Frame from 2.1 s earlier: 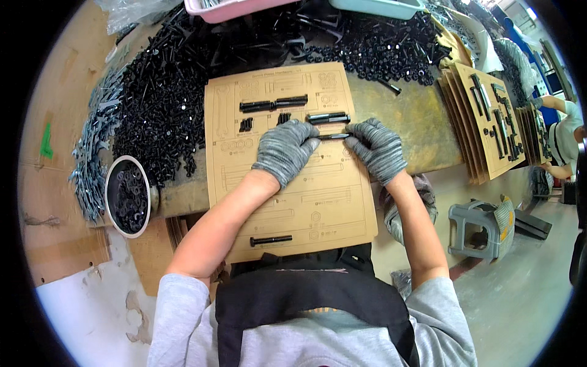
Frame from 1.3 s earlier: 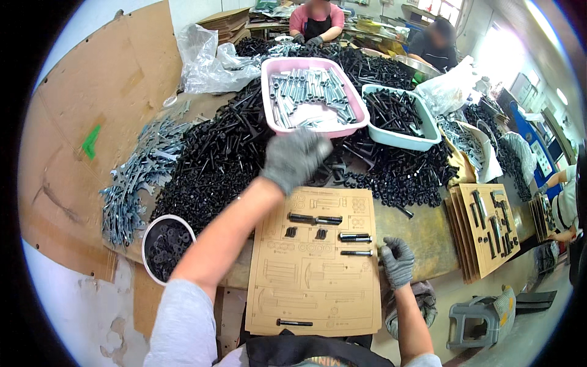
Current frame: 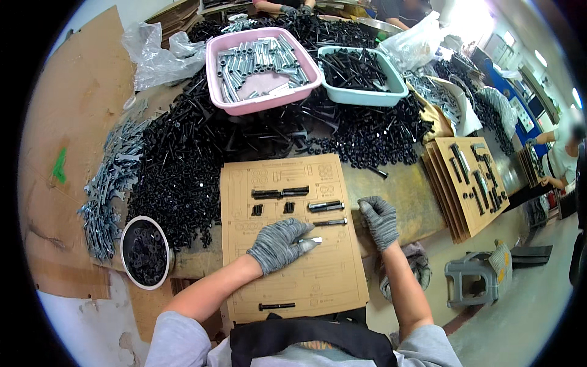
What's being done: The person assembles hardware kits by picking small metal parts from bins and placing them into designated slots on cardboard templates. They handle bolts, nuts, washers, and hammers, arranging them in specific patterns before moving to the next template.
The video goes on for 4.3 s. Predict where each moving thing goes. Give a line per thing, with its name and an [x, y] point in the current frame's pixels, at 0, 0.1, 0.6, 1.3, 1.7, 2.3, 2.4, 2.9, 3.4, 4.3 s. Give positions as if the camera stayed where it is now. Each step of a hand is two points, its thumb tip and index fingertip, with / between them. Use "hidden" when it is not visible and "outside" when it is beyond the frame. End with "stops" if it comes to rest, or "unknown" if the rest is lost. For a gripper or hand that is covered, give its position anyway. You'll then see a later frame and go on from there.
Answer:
black T-handle pin: hidden hidden hidden hidden hidden hidden hidden [328, 151] [260, 278] [262, 285]
left hand: [313, 243]/[307, 232] [303, 221]/[298, 210] [279, 195]/[276, 194] [293, 246]/[292, 231] [291, 257]/[276, 236] [265, 216]/[261, 193] [267, 218]/[263, 196] [253, 233]/[252, 217] [244, 274]/[247, 266] [240, 293]/[234, 276]
right hand: [362, 204]/[360, 203] [356, 177]/[355, 176] [303, 137]/[305, 130] [332, 244]/[331, 233] [332, 252]/[329, 245] [301, 150]/[311, 139] [300, 148]/[311, 137] [335, 167]/[341, 163] [287, 279]/[285, 268] [333, 248]/[334, 239]

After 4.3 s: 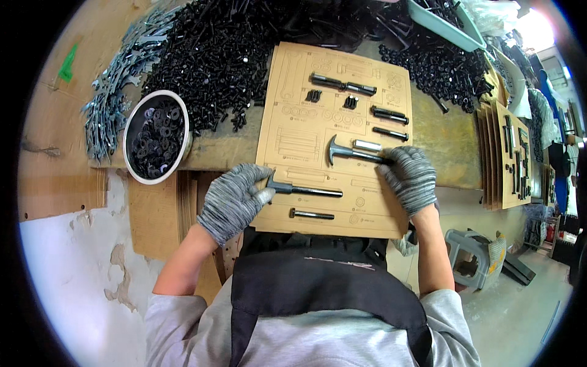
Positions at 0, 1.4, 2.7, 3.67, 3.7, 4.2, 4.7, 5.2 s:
left hand: [269, 197]/[266, 174] [150, 129]/[149, 125] [326, 123]/[329, 115] [316, 130]/[324, 124] [316, 129]/[323, 123] [312, 130]/[321, 124] [319, 124]/[322, 115] [328, 62]/[322, 56]
right hand: [385, 166]/[389, 156] [423, 164]/[423, 157] [364, 141]/[365, 129] [364, 138]/[363, 123] [362, 138]/[361, 124] [355, 140]/[353, 125] [368, 143]/[365, 129] [371, 113]/[372, 107]

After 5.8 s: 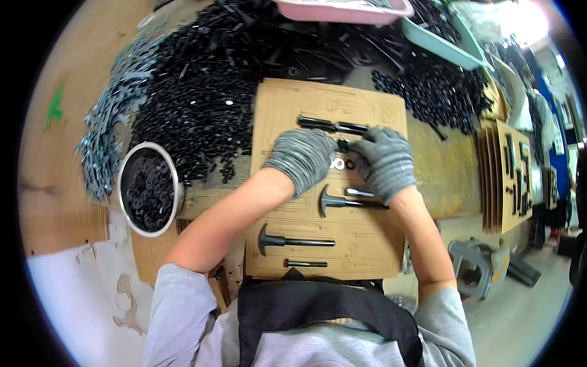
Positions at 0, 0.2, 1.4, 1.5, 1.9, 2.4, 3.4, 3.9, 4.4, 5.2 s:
set of small black washers: hidden hidden [142, 174] [147, 164] [316, 99] [310, 103] [313, 103] [319, 101] [316, 105] hidden
left hand: [332, 154]/[325, 150] [292, 162]/[290, 150] [146, 172]/[145, 173] [152, 160]/[152, 161] [309, 96]/[305, 94] [145, 191]/[141, 180] [244, 153]/[244, 137] [305, 111]/[299, 94] [305, 108]/[300, 97] [309, 98]/[303, 96]
right hand: [358, 156]/[360, 149] [371, 149]/[372, 142] [347, 143]/[345, 136] [356, 141]/[354, 134] [371, 138]/[373, 131] [374, 146]/[375, 140] [312, 82]/[314, 79] [327, 110]/[321, 105] [323, 106]/[323, 101] [331, 102]/[334, 99]

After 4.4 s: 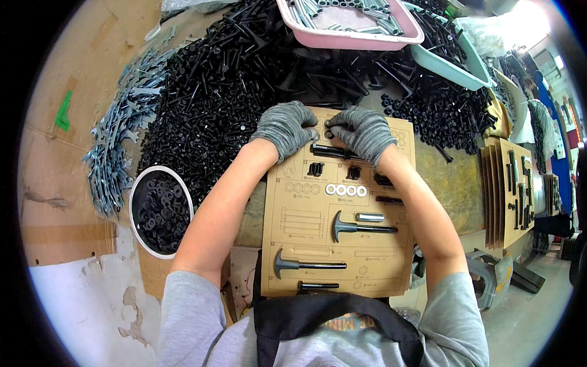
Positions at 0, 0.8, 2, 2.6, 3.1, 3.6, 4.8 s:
flat silver wrench: hidden hidden [138, 88] [262, 151] [273, 174] [271, 185] [294, 141]
flat silver wrench: hidden hidden [146, 90] [288, 149] [306, 138] [325, 175] hidden
left hand: [316, 133]/[310, 122] [320, 124]/[313, 121] [125, 83]/[132, 79] [284, 154]/[294, 141] [270, 156]/[281, 136] [262, 153]/[287, 150] [297, 173]/[280, 159]
right hand: [333, 131]/[332, 126] [340, 128]/[343, 123] [341, 170]/[337, 161] [305, 168]/[298, 170] [334, 162]/[329, 158] [363, 178]/[358, 168] [301, 114]/[302, 113]

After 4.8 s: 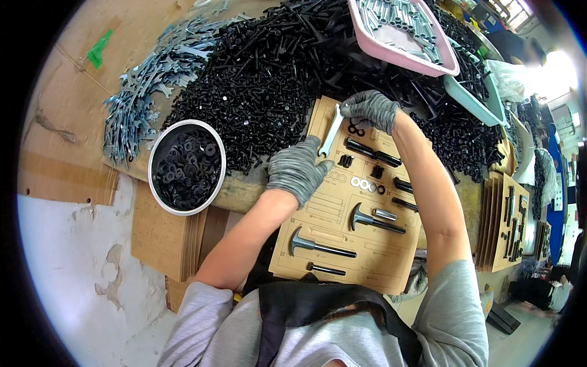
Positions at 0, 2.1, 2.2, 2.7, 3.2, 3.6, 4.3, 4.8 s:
long silver sleeve: hidden hidden hidden hidden [511, 109] [497, 129] [407, 218] [325, 239]
long black hex bolt: hidden hidden hidden hidden hidden hidden [345, 189] [266, 196]
left hand: [325, 161]/[312, 145] [247, 150]/[241, 164] [240, 155]/[236, 170] [243, 159]/[234, 168] [247, 156]/[237, 169] [252, 155]/[239, 152] [345, 195]/[344, 174] [247, 185]/[266, 178]
right hand: [340, 110]/[340, 109] [515, 129]/[516, 133] [506, 126]/[508, 131] [498, 125]/[498, 128] [506, 98]/[504, 95] [467, 86]/[464, 82] [381, 209]/[382, 199] [329, 235]/[327, 224]

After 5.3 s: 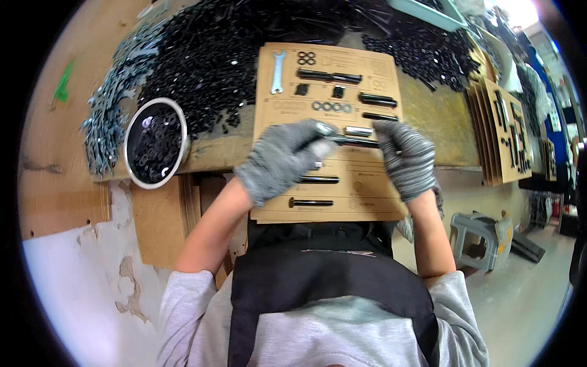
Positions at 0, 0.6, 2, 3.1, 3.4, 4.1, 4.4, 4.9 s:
long black hex bolt: [353, 141] [370, 167] stops
black hex nut: hidden hidden hidden hidden hidden [429, 128] [429, 124] [360, 192]
left hand: [326, 146]/[327, 134] [353, 176]/[350, 163] [415, 78]/[414, 57] [411, 101]/[412, 88] [419, 110]/[416, 96] [423, 103]/[425, 86] [346, 87]/[350, 76] [221, 132]/[221, 121]
right hand: [376, 139]/[371, 131] [384, 180]/[388, 166] [422, 73]/[425, 57] [433, 125]/[435, 115] [431, 130]/[433, 124] [439, 130]/[440, 129] [433, 128]/[434, 121] [368, 197]/[367, 188]

